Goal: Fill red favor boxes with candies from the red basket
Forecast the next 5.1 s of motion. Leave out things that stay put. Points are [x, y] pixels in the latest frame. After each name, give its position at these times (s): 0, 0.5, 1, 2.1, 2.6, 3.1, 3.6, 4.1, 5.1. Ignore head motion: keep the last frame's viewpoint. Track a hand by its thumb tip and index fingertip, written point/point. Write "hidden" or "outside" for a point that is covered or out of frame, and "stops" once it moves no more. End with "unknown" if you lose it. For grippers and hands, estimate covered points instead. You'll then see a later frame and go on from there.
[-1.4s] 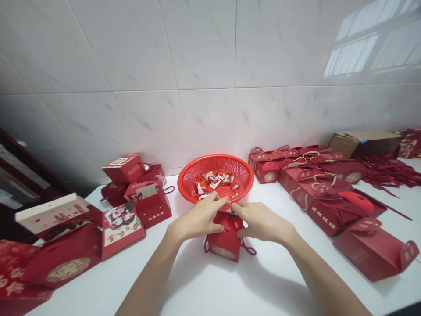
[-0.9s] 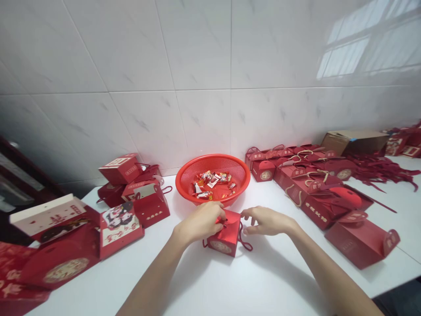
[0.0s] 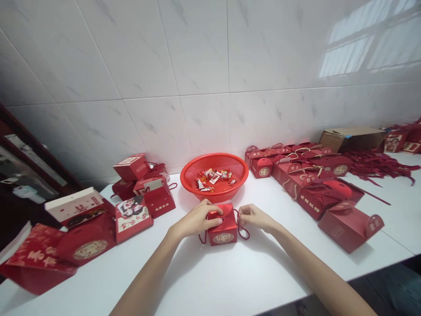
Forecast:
small red favor box with cord handles: [222, 226] [223, 226] [228, 215] [250, 214] [254, 212] [312, 169] [415, 211] [378, 211] hidden
left hand: [222, 220]/[223, 217] [223, 215]/[223, 203] [235, 181]/[239, 171] [246, 217]/[244, 205] [255, 220]/[246, 193] [243, 223]/[247, 219] [243, 224]/[247, 224] [243, 225]/[248, 225] [193, 206]/[198, 203]
right hand: [239, 221]/[241, 220] [233, 199]/[232, 195] [222, 191]/[222, 182] [247, 196]/[236, 188] [259, 188]/[253, 187] [335, 137]/[335, 136] [412, 169]/[409, 165] [367, 186]/[368, 185] [294, 237]/[288, 232]

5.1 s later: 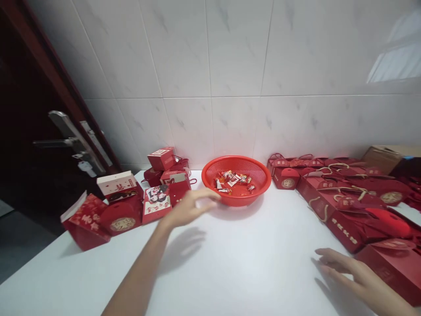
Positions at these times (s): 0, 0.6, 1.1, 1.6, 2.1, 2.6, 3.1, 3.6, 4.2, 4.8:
red favor box with white lining and rounded flaps: [178, 189] [182, 189] [227, 224] [231, 231] [231, 229] [235, 233] [236, 223] [236, 216] stops
left hand: [215, 204]/[219, 203] [177, 191]/[178, 192] [207, 209]/[206, 217] [219, 224]/[215, 227] [223, 234]/[229, 203] [224, 240]/[234, 211] [226, 228]/[233, 201] [234, 179]/[237, 178] [242, 181]/[237, 182] [247, 195]/[249, 192]
right hand: [321, 264]/[313, 256] [258, 245]/[250, 244] [232, 204]/[232, 193] [247, 217]/[241, 209] [243, 216]/[239, 209] [253, 253]/[244, 204] [249, 237]/[244, 204] [255, 161]/[251, 163] [249, 164]/[250, 164] [250, 165]/[249, 164]

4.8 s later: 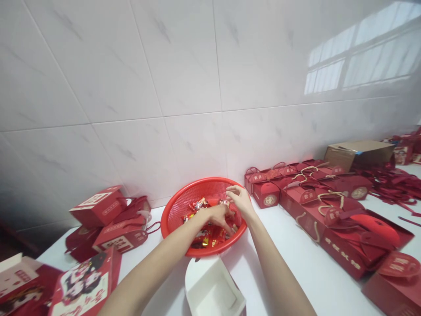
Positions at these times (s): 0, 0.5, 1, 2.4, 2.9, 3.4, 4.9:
red and gold wrapped candy: hidden hidden hidden hidden [198, 213] [203, 199] hidden
left hand: [230, 231]/[233, 225] [223, 218]/[225, 219] [211, 207]/[216, 207] [197, 219]/[199, 210] [199, 223]/[200, 210] [209, 206]/[209, 192] [224, 216]/[223, 212]
right hand: [227, 192]/[226, 190] [227, 192]/[226, 190] [227, 192]/[227, 190] [225, 192]/[225, 191] [225, 192]/[225, 192] [216, 206]/[216, 199] [228, 191]/[228, 188]

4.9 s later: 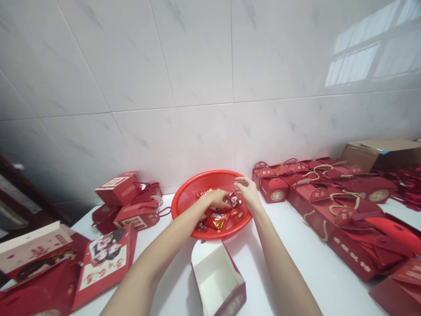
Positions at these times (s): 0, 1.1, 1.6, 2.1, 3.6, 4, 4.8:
bunch of red and white wrapped candies: hidden [232, 188] [235, 182] [235, 182] [243, 177] [238, 181] [239, 179]
left hand: [230, 207]/[229, 203] [230, 189]/[232, 188] [233, 188]/[234, 186] [236, 189]/[233, 189] [234, 201]/[238, 202] [233, 180]/[230, 172] [229, 198]/[228, 198]
right hand: [235, 183]/[235, 180] [235, 183]/[238, 178] [236, 177]/[238, 182] [235, 178]/[236, 180] [241, 176]/[244, 179] [235, 178]/[236, 179] [236, 177]/[237, 178]

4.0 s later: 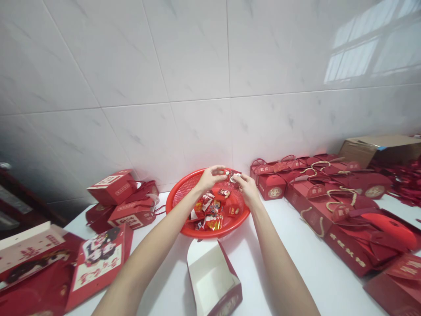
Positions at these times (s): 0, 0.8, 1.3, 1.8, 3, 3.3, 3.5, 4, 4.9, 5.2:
left hand: [230, 178]/[227, 169] [226, 196]/[224, 196] [216, 213]/[218, 209] [222, 232]/[221, 226] [206, 190]/[213, 187] [208, 201]/[211, 202] [205, 192]/[209, 186] [204, 185]/[211, 179] [214, 185]/[212, 186] [222, 191]/[220, 189]

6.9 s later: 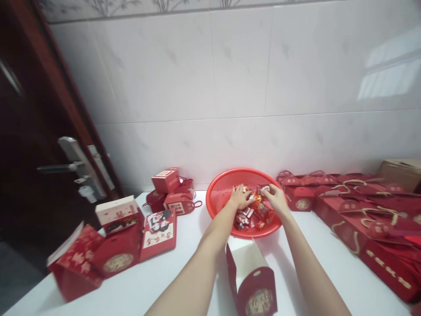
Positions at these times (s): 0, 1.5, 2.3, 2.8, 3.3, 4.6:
red plastic basket of candies: [245, 203] [242, 203] [238, 196] [236, 192] [236, 199] [238, 202]
bunch of red and white wrapped candies: [264, 190] [268, 191] [262, 182] [258, 176] [260, 177] [260, 188]
left hand: [255, 200]/[252, 192] [250, 194]/[246, 190] [247, 190]/[247, 182] [244, 183]/[245, 180] [237, 183]/[242, 182] [236, 215]/[239, 208]
right hand: [260, 187]/[265, 192] [265, 190]/[266, 194] [260, 180]/[261, 183] [256, 175]/[257, 177] [258, 177]/[258, 177] [258, 185]/[257, 184]

